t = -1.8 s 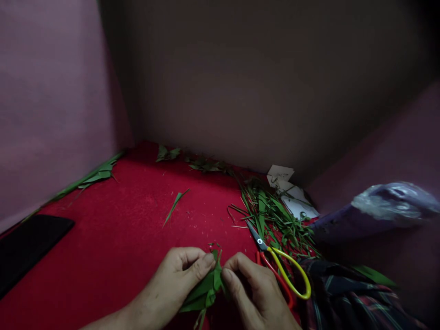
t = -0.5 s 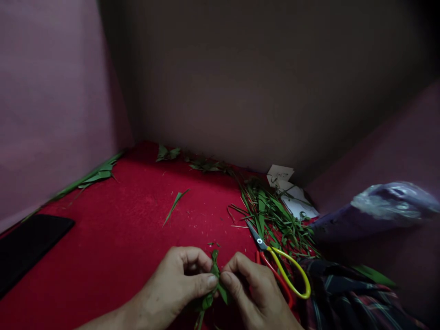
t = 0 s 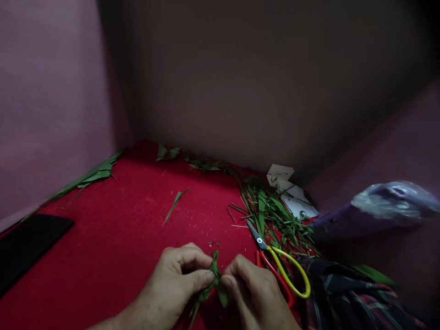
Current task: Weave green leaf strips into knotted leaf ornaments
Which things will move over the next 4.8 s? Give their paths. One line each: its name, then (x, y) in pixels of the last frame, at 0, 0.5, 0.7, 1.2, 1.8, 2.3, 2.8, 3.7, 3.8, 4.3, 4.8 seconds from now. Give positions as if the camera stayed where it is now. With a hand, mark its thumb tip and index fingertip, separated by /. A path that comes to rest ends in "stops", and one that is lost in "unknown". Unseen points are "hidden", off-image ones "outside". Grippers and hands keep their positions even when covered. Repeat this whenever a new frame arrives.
woven green leaf ornament: (214, 280) (214, 283) (210, 288) (218, 282) (217, 269) (203, 280) (206, 278) (216, 282) (216, 280) (216, 291) (216, 296)
left hand: (219, 274)/(217, 281) (222, 274)/(211, 272) (223, 270)/(213, 275) (211, 245)/(218, 263) (220, 271)/(219, 278) (215, 278)/(209, 267) (214, 273)/(211, 259) (219, 281)/(211, 279) (217, 275)/(209, 275) (227, 291)/(212, 289) (225, 291)/(213, 287)
right hand: (224, 280)/(229, 298) (226, 274)/(226, 289) (223, 278)/(225, 294) (231, 252)/(233, 260) (233, 278)/(224, 278) unknown

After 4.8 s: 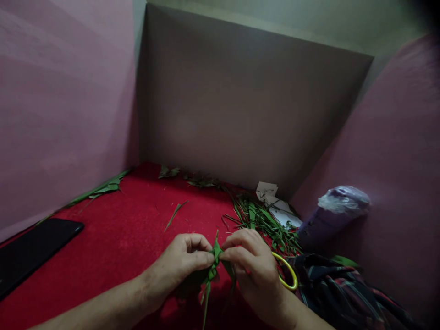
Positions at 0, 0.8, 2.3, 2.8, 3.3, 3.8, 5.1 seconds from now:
woven green leaf ornament: (214, 261) (212, 262) (211, 274) (208, 276) (212, 274) (219, 262) (214, 259)
left hand: (221, 255)/(212, 258) (216, 262)/(211, 263) (220, 262)/(214, 269) (218, 264)/(213, 269) (225, 268)/(214, 271) (221, 261)/(215, 268) (214, 258)/(217, 267)
right hand: (234, 254)/(220, 260) (226, 260)/(217, 265) (220, 253)/(224, 259) (220, 252)/(225, 259) (223, 255)/(223, 262) (227, 256)/(224, 261) (218, 255)/(222, 269)

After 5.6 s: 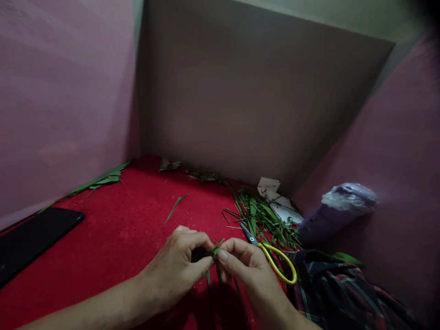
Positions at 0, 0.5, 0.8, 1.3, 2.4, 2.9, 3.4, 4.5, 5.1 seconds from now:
woven green leaf ornament: (214, 254) (213, 253) (213, 255) (211, 256) (211, 262) (210, 266) (213, 260) stops
left hand: (213, 256)/(216, 264) (212, 253)/(216, 261) (214, 258)/(212, 260) (215, 257)/(209, 262) (212, 259)/(212, 263) (216, 254)/(209, 265) (214, 266)/(211, 266) stops
right hand: (217, 250)/(222, 264) (217, 246)/(220, 260) (214, 264)/(221, 245) (222, 250)/(217, 251) (216, 249)/(226, 257) (216, 250)/(226, 259) (218, 251)/(225, 261) (215, 250)/(222, 262) (215, 254)/(221, 263)

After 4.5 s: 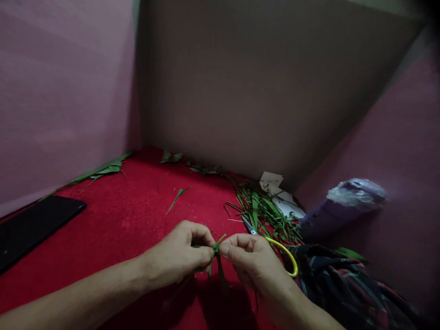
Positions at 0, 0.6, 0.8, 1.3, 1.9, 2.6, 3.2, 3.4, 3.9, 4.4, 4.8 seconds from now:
woven green leaf ornament: (215, 251) (215, 251) (215, 252) (214, 249) (204, 234) (210, 244) (209, 246) (210, 246) (212, 247) (209, 247) (213, 249)
left hand: (215, 257)/(214, 258) (216, 258)/(215, 258) (217, 258)/(217, 259) (219, 248)/(213, 252) (210, 226)/(204, 235) (215, 237)/(210, 247) (212, 240)/(206, 249) (213, 241)/(206, 251) (212, 246)/(208, 254) (218, 245)/(209, 253) (219, 245)/(212, 253)
right hand: (217, 242)/(223, 254) (216, 245)/(222, 254) (218, 245)/(223, 254) (218, 240)/(224, 249) (229, 237)/(237, 243) (222, 239)/(226, 244) (224, 245)/(217, 246) (227, 240)/(220, 241) (227, 240)/(221, 240) (221, 253)/(214, 249) (220, 240)/(219, 250)

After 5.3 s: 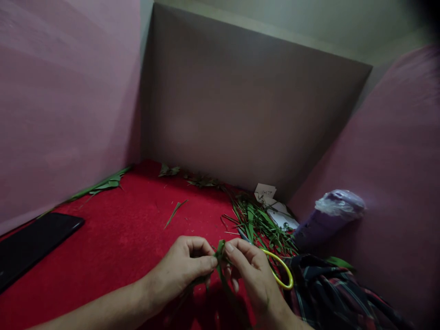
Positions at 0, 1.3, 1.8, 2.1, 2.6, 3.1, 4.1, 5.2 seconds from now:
woven green leaf ornament: (219, 258) (216, 258) (216, 259) (216, 258) (216, 264) (211, 253) (217, 260) (218, 261)
left hand: (223, 261)/(215, 267) (220, 255)/(212, 263) (222, 258)/(213, 264) (221, 261)/(213, 266) (219, 265)/(214, 271) (216, 246)/(208, 255) (220, 261)/(214, 266) (223, 262)/(214, 266)
right hand: (224, 242)/(225, 261) (230, 247)/(219, 251) (227, 249)/(221, 256) (228, 252)/(223, 254) (232, 247)/(228, 248) (220, 251)/(226, 236) (220, 251)/(226, 259) (221, 253)/(225, 260)

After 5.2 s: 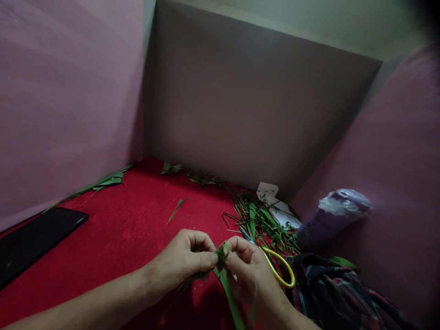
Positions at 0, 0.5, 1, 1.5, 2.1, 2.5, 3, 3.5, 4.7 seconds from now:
woven green leaf ornament: (219, 258) (217, 255) (218, 255) (219, 254) (220, 254) (222, 255) (220, 246) (219, 247) (219, 250)
left hand: (224, 258)/(215, 262) (223, 251)/(214, 258) (221, 248)/(213, 255) (222, 254)/(214, 261) (221, 256)/(216, 262) (223, 259)/(219, 264) (224, 248)/(218, 255) (223, 249)/(217, 256) (221, 250)/(221, 252)
right hand: (223, 249)/(226, 257) (222, 252)/(222, 255) (221, 252)/(220, 254) (224, 247)/(223, 250) (224, 246)/(220, 235) (226, 248)/(216, 239) (224, 250)/(221, 252) (224, 253)/(217, 250) (229, 246)/(223, 260)

